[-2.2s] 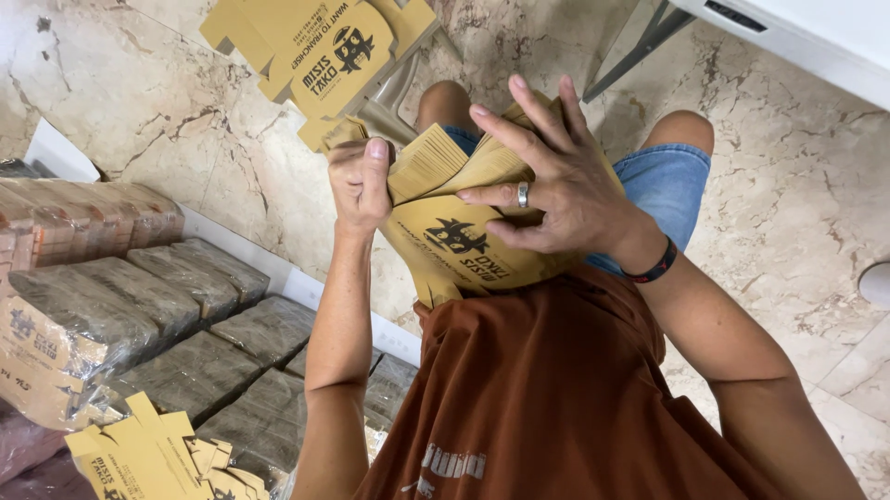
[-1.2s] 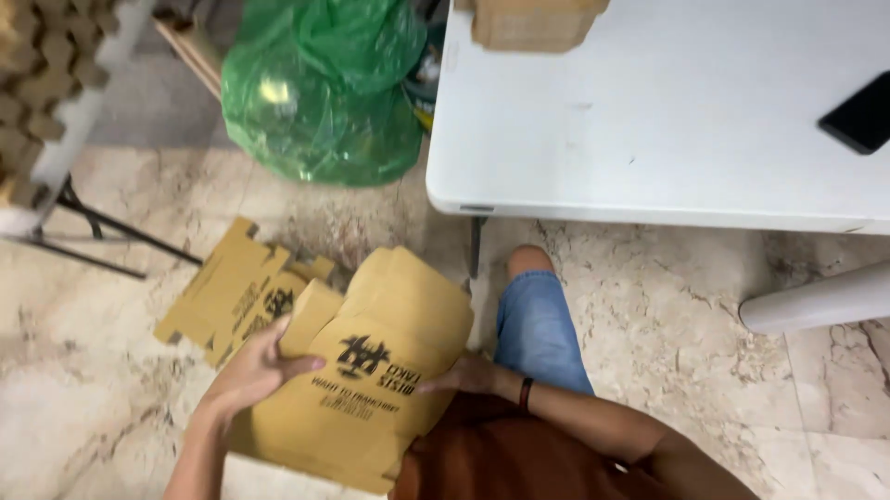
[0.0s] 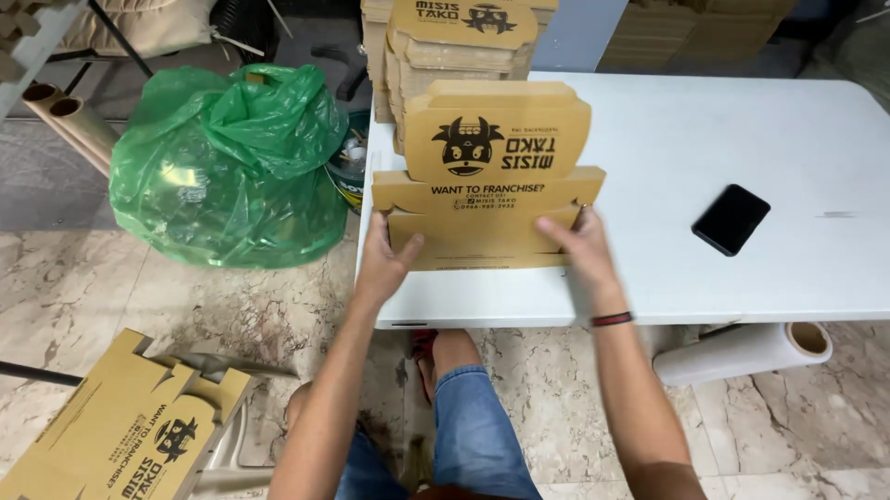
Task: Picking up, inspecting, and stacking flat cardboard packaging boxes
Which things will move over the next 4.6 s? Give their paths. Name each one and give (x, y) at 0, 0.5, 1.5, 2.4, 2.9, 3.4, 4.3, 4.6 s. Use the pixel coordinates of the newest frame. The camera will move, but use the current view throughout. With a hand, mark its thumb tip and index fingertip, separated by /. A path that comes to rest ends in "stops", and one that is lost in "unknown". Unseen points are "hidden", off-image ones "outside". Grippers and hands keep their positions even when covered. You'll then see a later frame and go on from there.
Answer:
stack of flat printed cardboard box blanks: (487, 187) (502, 193) (70, 431) (119, 438) (130, 427) stops
left hand: (428, 235)/(405, 197) (425, 250)/(404, 222) outside outside (77, 366)/(76, 405) unknown
right hand: (520, 222)/(546, 191) (566, 228)/(580, 202) (136, 372)/(138, 344) (158, 377)/(162, 361) (166, 482)/(200, 479) (174, 482)/(205, 486) (198, 390)/(198, 357) (236, 386)/(221, 370)

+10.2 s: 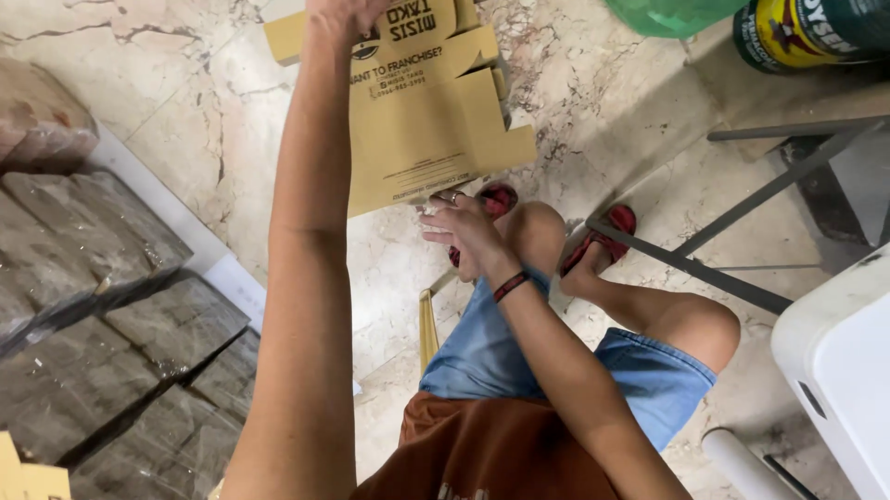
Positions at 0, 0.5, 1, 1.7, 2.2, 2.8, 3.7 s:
stack of flat printed cardboard box blanks: (406, 92) (402, 86) (409, 89) (511, 141) stops
right hand: (435, 215)/(439, 201) (434, 196)/(440, 198) (436, 197)/(445, 194) (767, 487)/(739, 486) outside outside unknown

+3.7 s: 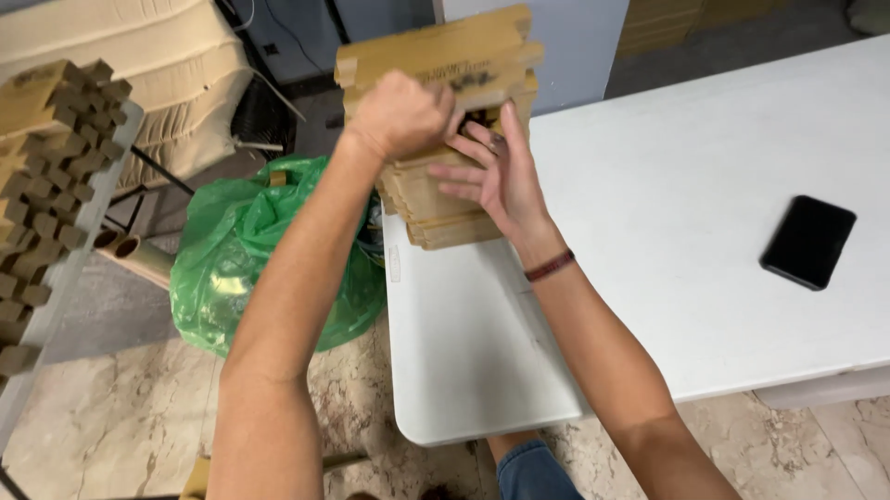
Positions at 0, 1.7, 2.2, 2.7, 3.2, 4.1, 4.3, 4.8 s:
stack of flat printed cardboard box blanks: (438, 72) (557, 389) (549, 391) (596, 360) (528, 284) (534, 307) (524, 339) (327, 496)
right hand: (506, 119)/(458, 129) (653, 443)/(625, 425) (644, 455)/(620, 437) (657, 403)/(645, 334) (510, 292)/(499, 255) (510, 312)/(549, 246) (494, 377)/(528, 329) outside

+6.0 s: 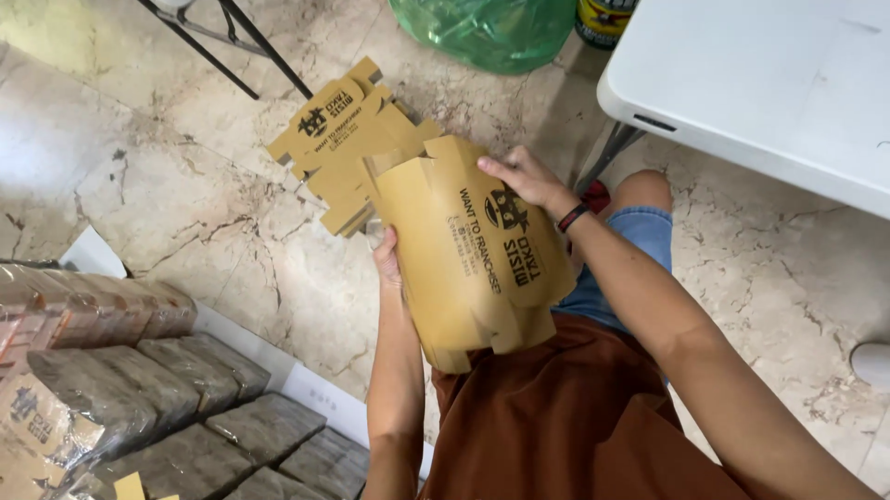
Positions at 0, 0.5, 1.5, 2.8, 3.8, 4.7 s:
stack of flat printed cardboard box blanks: (470, 253) (494, 257) (472, 267) (502, 264) (483, 289) (500, 276)
left hand: (397, 217)/(414, 195) (408, 240)/(388, 222) (435, 182)/(432, 227) (394, 209)/(404, 249) (402, 229)/(410, 238) (378, 221)/(397, 260)
right hand: (478, 164)/(508, 194) (493, 203)/(551, 204) (469, 232)/(514, 220) (574, 231)/(574, 225) (572, 274)/(586, 249) (551, 252)/(534, 243)

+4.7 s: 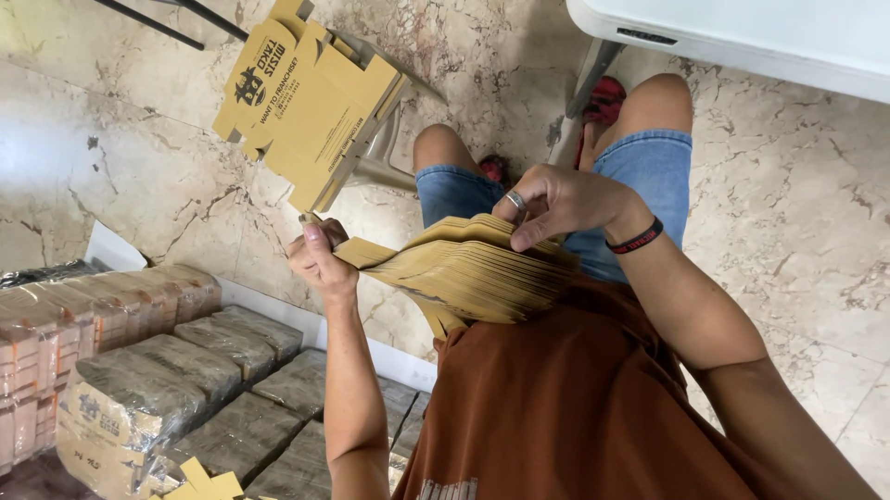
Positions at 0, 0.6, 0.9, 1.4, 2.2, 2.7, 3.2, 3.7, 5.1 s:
stack of flat printed cardboard box blanks: (456, 271) (454, 267) (451, 269) (451, 268) (449, 265) (452, 260) (438, 265) stops
left hand: (310, 231)/(347, 263) (309, 233)/(345, 264) (308, 238)/(343, 268) (311, 237)/(346, 267) (315, 230)/(347, 262) (316, 226)/(349, 258) (322, 216)/(352, 251) (320, 216)/(350, 253) (318, 233)/(350, 266)
right hand: (505, 243)/(485, 233) (505, 240)/(487, 249) (507, 244)/(489, 253) (503, 263)/(488, 239) (489, 274)/(459, 234) (487, 244)/(456, 214) (480, 272)/(451, 228) (481, 256)/(453, 219) (479, 279)/(447, 224)

